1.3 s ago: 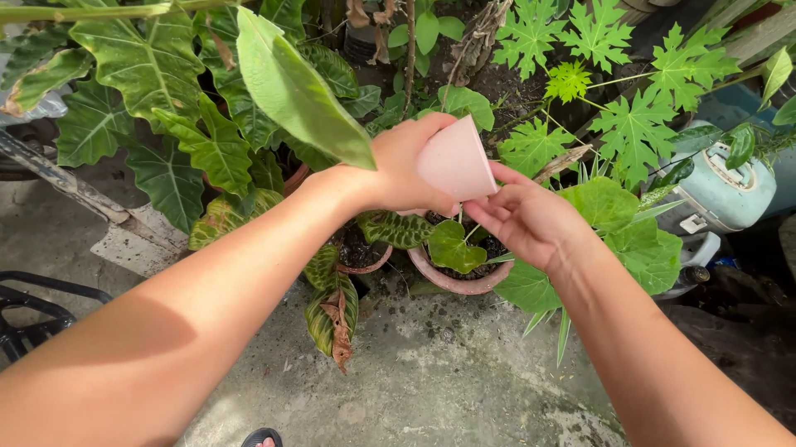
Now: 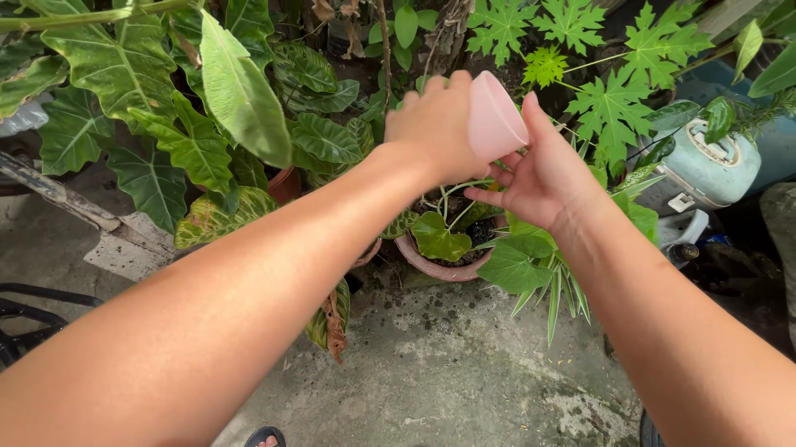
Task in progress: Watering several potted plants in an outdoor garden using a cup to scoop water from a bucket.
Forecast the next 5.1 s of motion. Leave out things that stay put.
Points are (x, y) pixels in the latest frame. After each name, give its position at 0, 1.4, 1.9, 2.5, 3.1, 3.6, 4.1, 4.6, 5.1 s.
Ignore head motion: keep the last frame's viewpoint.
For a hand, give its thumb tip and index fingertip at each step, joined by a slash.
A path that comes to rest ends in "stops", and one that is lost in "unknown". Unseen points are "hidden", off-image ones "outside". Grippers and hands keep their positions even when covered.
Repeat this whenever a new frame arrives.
pink plastic cup: (494, 119) outside outside outside outside outside outside outside outside
left hand: (481, 174)/(461, 88) outside outside outside outside outside outside outside outside
right hand: (533, 94)/(487, 116) outside outside outside outside outside outside outside outside

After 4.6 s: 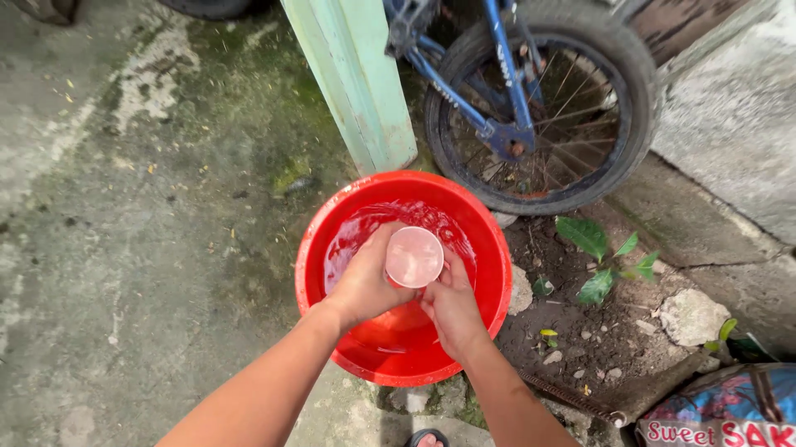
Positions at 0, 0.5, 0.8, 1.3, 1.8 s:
pink plastic cup: (413, 261) (420, 246) hidden hidden hidden
left hand: (418, 290)/(406, 225) (425, 310)/(415, 183) unknown
right hand: (427, 293)/(436, 248) (409, 308)/(452, 208) (455, 354)/outside unknown

